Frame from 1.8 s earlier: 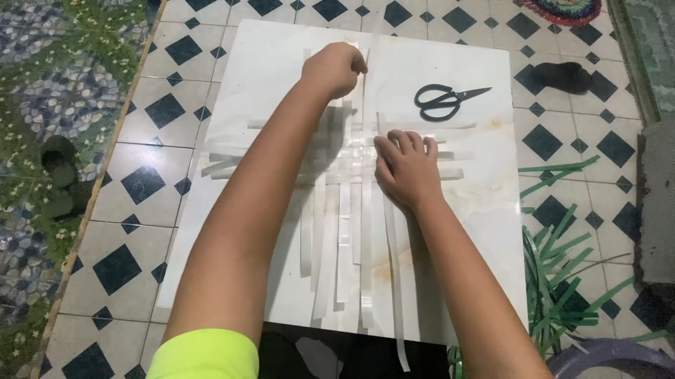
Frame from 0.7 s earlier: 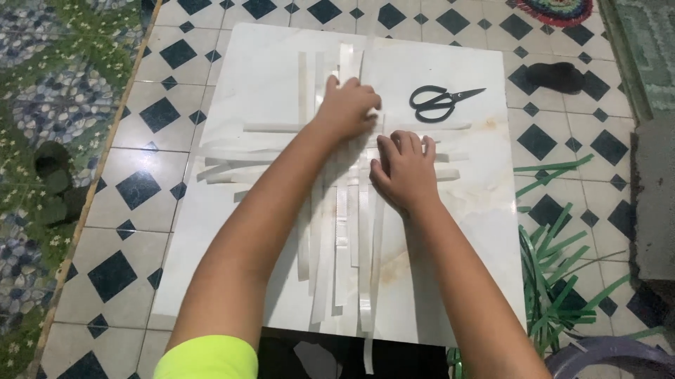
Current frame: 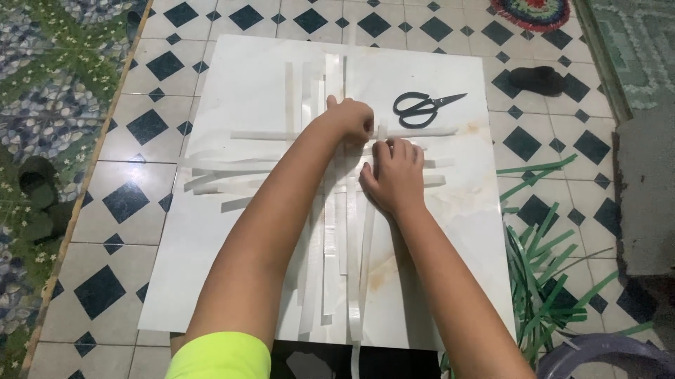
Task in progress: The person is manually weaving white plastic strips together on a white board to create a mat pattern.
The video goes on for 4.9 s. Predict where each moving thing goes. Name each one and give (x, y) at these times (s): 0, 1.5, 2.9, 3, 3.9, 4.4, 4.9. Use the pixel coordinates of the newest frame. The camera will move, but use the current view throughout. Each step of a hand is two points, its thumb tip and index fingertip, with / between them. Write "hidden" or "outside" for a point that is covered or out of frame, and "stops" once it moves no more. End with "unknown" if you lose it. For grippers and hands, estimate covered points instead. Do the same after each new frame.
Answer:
white plastic strip: (368, 234) (382, 236) (378, 202) (377, 202) (372, 190) (359, 193) (364, 188)
left hand: (363, 138)/(369, 131) (366, 121)/(371, 115) (368, 87)/(371, 92) (354, 86)/(362, 87) (284, 177)/(286, 148) stops
right hand: (367, 165)/(377, 152) (369, 164)/(374, 140) (369, 163)/(364, 138) (373, 165)/(364, 143) (366, 168)/(360, 141) (353, 169)/(354, 141) (356, 169)/(359, 139)

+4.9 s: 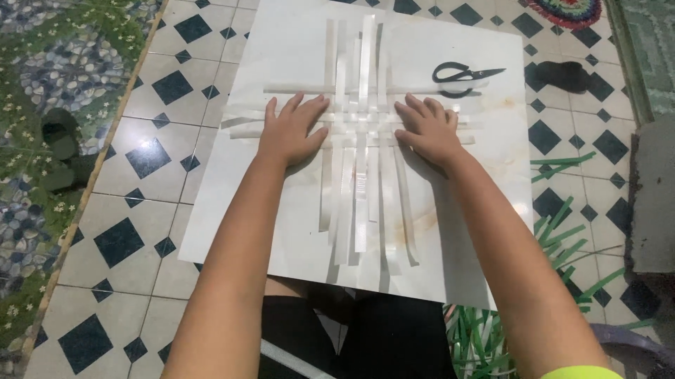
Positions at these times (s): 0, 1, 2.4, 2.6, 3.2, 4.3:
left hand: (328, 128)/(328, 103) (336, 128)/(334, 106) (340, 118)/(335, 92) (340, 117)/(328, 90) (338, 119)/(327, 91) (335, 114)/(330, 86)

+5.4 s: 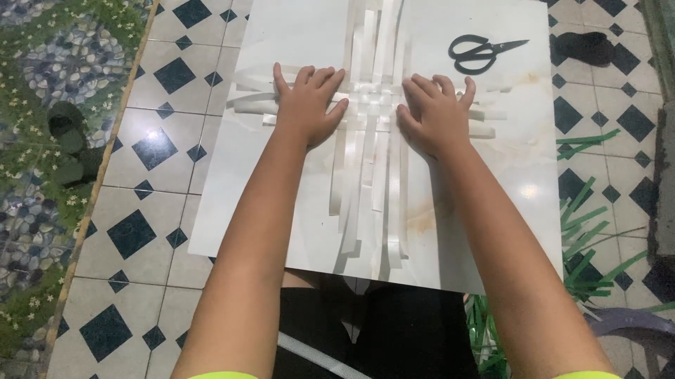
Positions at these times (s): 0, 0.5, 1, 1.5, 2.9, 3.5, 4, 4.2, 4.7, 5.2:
left hand: (344, 99)/(343, 75) (343, 100)/(343, 80) (347, 96)/(347, 67) (353, 108)/(356, 82) (343, 96)/(340, 69) stops
right hand: (401, 106)/(404, 89) (402, 106)/(404, 88) (404, 106)/(406, 84) (395, 113)/(396, 92) (416, 106)/(410, 92) (411, 104)/(415, 81) (416, 105)/(415, 81) (418, 104)/(415, 80) (430, 119)/(410, 107) outside/(319, 349)

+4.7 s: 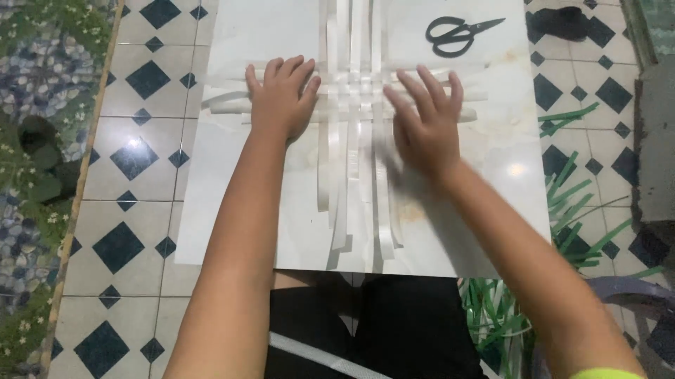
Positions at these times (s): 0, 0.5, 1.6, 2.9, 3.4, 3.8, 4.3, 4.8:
white plastic strip: (325, 358) (315, 355) (488, 362) (427, 245) (468, 251) (466, 250) (434, 234) (412, 211)
left hand: (314, 79)/(315, 67) (316, 79)/(314, 62) (393, 127)/(387, 93) (377, 132)/(383, 106) stops
right hand: (411, 105)/(390, 94) outside/(316, 346) (513, 299)/(529, 274) (428, 233)/(422, 220) (476, 248)/(471, 229) (470, 244)/(470, 228) (435, 210)/(425, 188) (418, 197)/(415, 180)

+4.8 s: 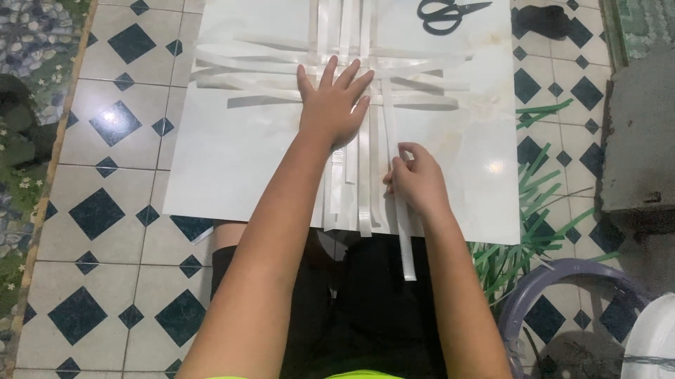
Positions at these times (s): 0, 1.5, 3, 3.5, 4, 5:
white plastic strip: (394, 174) (380, 157) (379, 160) (387, 163) (385, 163) (378, 153)
right hand: (400, 160)/(398, 146) (385, 140)/(384, 146) (394, 87)/(394, 72) (394, 73)/(384, 72) (374, 61)/(395, 55) (386, 51)/(394, 54)

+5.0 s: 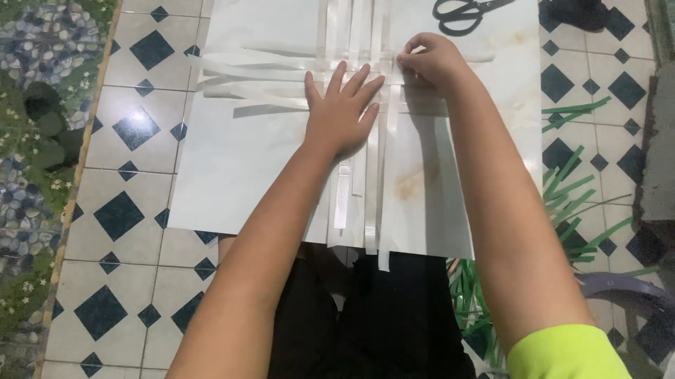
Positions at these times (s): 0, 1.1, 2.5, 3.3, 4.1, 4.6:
white plastic strip: (389, 163) (392, 162) (397, 160) (398, 154) (395, 140) (395, 125)
right hand: (399, 57)/(407, 59) (392, 60)/(401, 51) (406, 63)/(417, 62) (397, 65)/(415, 48) (405, 33)/(401, 30) (405, 26)/(404, 22)

